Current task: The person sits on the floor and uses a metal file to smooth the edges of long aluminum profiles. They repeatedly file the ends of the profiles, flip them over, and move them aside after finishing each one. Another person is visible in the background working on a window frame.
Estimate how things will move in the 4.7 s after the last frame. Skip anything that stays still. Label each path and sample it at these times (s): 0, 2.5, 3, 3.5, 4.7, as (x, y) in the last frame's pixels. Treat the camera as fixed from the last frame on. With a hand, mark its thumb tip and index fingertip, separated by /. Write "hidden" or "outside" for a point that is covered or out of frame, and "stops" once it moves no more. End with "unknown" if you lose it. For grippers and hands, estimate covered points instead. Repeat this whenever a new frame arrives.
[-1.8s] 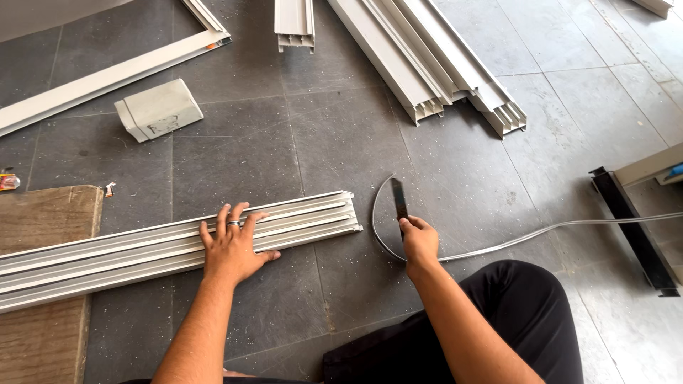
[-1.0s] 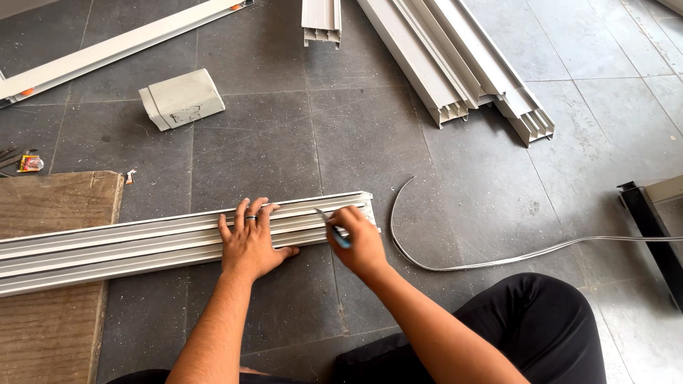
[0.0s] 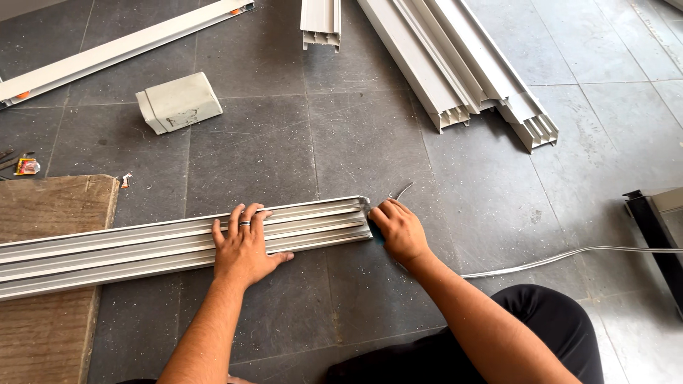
white grooved profile with mitred ends: (465, 36) (465, 36) (432, 20) outside (658, 173)
flat blue and black metal file blade: (374, 224) (469, 204) stops
left hand: (292, 261)/(265, 213) (232, 268)/(207, 246) unknown
right hand: (377, 222)/(372, 214) (398, 170)/(407, 155) (442, 98)/(476, 65) (515, 96)/(552, 65) (660, 292)/outside

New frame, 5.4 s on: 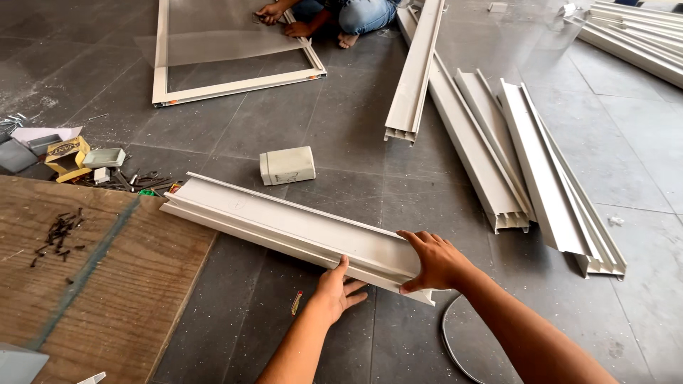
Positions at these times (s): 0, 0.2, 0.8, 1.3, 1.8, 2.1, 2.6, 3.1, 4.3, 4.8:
white grooved profile with mitred ends: (299, 233) (289, 233) (280, 241) (242, 294) (247, 300) (254, 300) stops
long thin grey sealing strip: (448, 347) (448, 347) (448, 347) (448, 347) outside outside outside outside outside outside
left hand: (347, 258)/(356, 264) (336, 261)/(346, 270) (302, 255)/(316, 240) (305, 307)/(299, 306) (338, 337)/(329, 316) (375, 338)/(359, 305) (420, 330)/(421, 324) (427, 327)/(428, 319) (409, 316)/(409, 312) (294, 315)/(292, 316)
right hand: (406, 296)/(401, 232) (396, 281)/(390, 229) (412, 293)/(399, 259) (381, 325)/(380, 297) (435, 335)/(444, 325) (457, 330)/(450, 328) (489, 328)/(486, 324) (437, 331)/(433, 322) (422, 328)/(425, 320) (419, 329)/(421, 325)

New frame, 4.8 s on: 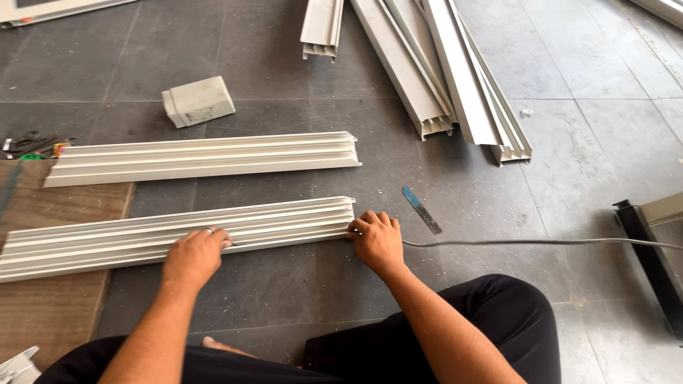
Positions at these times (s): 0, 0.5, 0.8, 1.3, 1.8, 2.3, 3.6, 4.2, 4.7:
white grooved profile with mitred ends: (179, 239) (175, 238) (216, 229) (321, 216) (324, 212) (324, 212) (193, 218) (208, 217) (205, 214)
long thin grey sealing strip: (512, 242) (467, 278) (465, 281) (473, 242) (493, 231) (492, 234) (394, 282) (398, 276) (412, 267)
left hand: (226, 239)/(226, 241) (233, 240)/(221, 231) (216, 238)/(202, 230) (170, 238)/(153, 233) (150, 226)/(136, 226) (201, 245)/(174, 249) (269, 277)/(263, 222) (274, 275)/(268, 222) (274, 274)/(268, 221)
right hand: (350, 233)/(353, 229) (305, 244)/(306, 236) (352, 234)/(346, 225) (437, 228)/(430, 223) (434, 222)/(432, 219) (433, 223)/(431, 219) (348, 236)/(347, 233) (376, 235)/(375, 234) (387, 234)/(385, 232)

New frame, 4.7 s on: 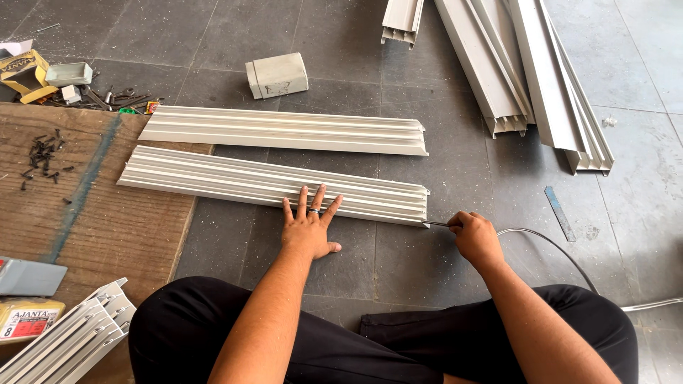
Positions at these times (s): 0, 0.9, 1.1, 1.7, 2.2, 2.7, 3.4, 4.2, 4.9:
flat blue and black metal file blade: (559, 213) (551, 182) (467, 199) (455, 183) (462, 190) (472, 201) stops
long thin grey sealing strip: (555, 245) (629, 188) (629, 188) (672, 180) (673, 184) outside (657, 169) (646, 180) (623, 187)
left hand: (340, 247)/(340, 196) (354, 227)/(344, 185) (363, 206)/(351, 175) (446, 197)/(442, 195) (447, 193)/(441, 190) (438, 183)/(436, 177) (427, 176)/(429, 177) (420, 177)/(416, 174) (326, 171)/(327, 173)
right hand: (454, 227)/(451, 224) (533, 195)/(541, 198) (465, 216)/(459, 217) (438, 205)/(435, 203) (444, 217)/(440, 214) (448, 183)/(446, 177) (443, 185)/(441, 180) (428, 185)/(434, 180) (427, 186)/(431, 184)

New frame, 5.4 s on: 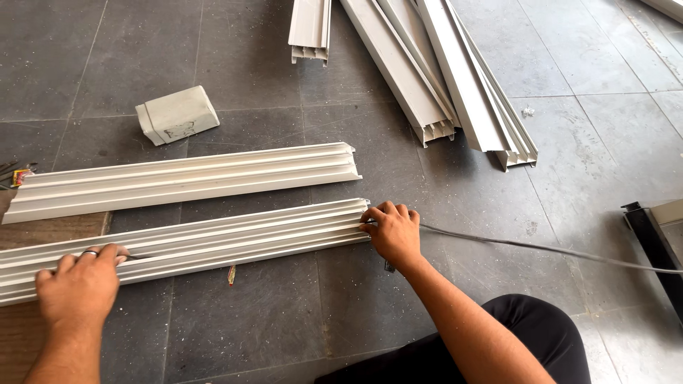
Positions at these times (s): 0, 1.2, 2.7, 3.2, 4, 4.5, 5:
white grooved profile with mitred ends: (181, 251) (249, 236) (313, 223) (300, 224) (216, 239) (217, 239) (226, 236)
long thin grey sealing strip: (507, 243) (445, 272) (458, 271) (449, 286) (449, 286) (502, 282) (491, 270)
left hand: (110, 261)/(120, 256) (144, 253)/(125, 238) (150, 253)/(112, 252) (197, 270)/(181, 240) (270, 271)/(266, 229) (321, 249)/(302, 219) (323, 247)/(305, 217)
right hand: (362, 225)/(366, 219) (319, 237)/(314, 226) (356, 234)/(347, 224) (342, 237)/(333, 226) (365, 236)/(365, 226) (387, 228)/(384, 226) (418, 231)/(415, 228)

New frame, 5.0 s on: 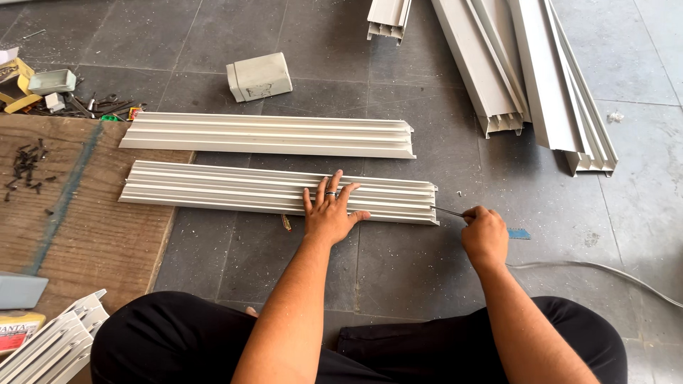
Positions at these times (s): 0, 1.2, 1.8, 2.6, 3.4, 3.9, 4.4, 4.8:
flat blue and black metal file blade: (512, 233) (497, 213) (437, 225) (448, 223) (447, 204) (445, 207) (475, 211) (464, 232)
long thin grey sealing strip: (544, 263) (601, 267) (601, 267) (601, 267) (607, 258) (611, 260) (632, 221) (621, 240)
left hand: (370, 214)/(357, 184) (371, 212)/(358, 182) (426, 198)/(429, 184) (429, 193)/(434, 185) (450, 202)/(445, 199) (450, 201)/(447, 198) (435, 180)/(431, 178) (441, 181)/(436, 177)
right hand: (469, 219)/(466, 215) (504, 228)/(513, 225) (434, 243)/(433, 238) (453, 240)/(444, 233) (450, 211)/(446, 204) (445, 219)/(445, 209) (473, 208)/(496, 194) (454, 189)/(452, 181)

